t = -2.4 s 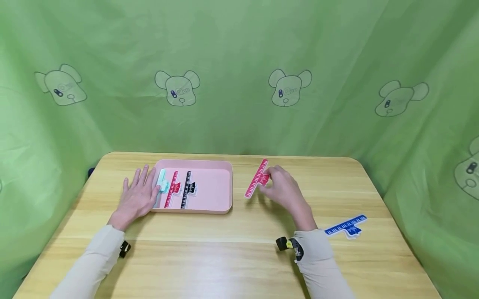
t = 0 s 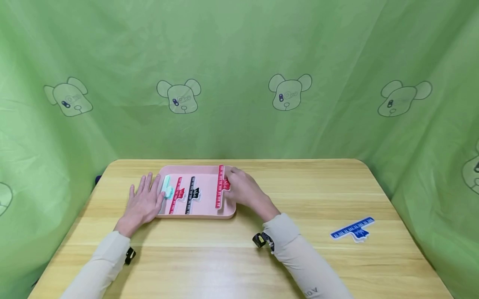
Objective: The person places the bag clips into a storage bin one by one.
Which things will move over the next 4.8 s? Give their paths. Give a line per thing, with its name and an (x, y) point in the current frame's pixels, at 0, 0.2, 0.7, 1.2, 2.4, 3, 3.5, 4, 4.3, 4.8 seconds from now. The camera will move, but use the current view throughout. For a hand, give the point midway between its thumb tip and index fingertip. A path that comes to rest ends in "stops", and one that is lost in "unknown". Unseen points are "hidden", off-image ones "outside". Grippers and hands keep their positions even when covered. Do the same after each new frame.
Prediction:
red piano-pattern bag clip: (222, 186) (219, 188) (214, 191) (212, 194) (206, 195) stops
right hand: (237, 181) (235, 181) (230, 191) (229, 194) (224, 198) (223, 198) (223, 191) (231, 190) (240, 191) (255, 193)

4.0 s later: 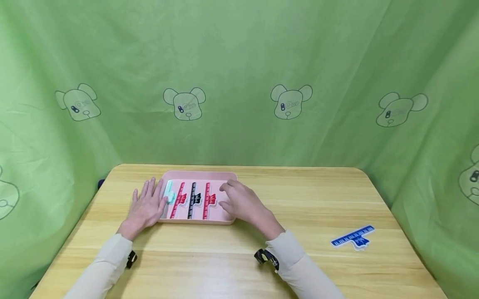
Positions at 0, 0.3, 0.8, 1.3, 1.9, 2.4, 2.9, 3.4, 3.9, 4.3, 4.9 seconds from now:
right hand: (233, 196) (241, 197) (257, 199) (274, 200) (295, 206) (314, 212) (331, 219) (341, 226) (350, 231) (358, 233) (363, 239)

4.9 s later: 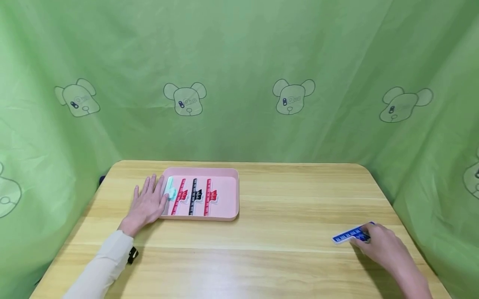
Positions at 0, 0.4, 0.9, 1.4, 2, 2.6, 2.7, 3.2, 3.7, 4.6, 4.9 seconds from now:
blue piano-pattern bag clip: (356, 233) (354, 229) (356, 231) (356, 229) (360, 227) (340, 210) (337, 207) (331, 206) (323, 202) (305, 194) (302, 192)
right hand: (365, 235) (368, 240) (369, 241) (366, 239) (361, 227) (347, 217) (344, 215) (336, 209) (329, 205) (314, 197) (310, 196)

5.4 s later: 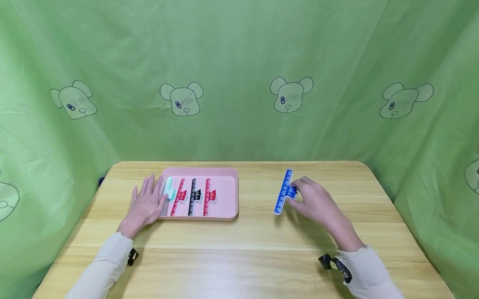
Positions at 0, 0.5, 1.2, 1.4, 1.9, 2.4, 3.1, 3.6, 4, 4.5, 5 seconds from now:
blue piano-pattern bag clip: (285, 192) (274, 189) (259, 186) (253, 187) (241, 186) (233, 187) (225, 191) (225, 194) (223, 196) stops
right hand: (300, 192) (289, 189) (274, 185) (268, 185) (256, 185) (247, 185) (240, 189) (239, 192) (238, 196) stops

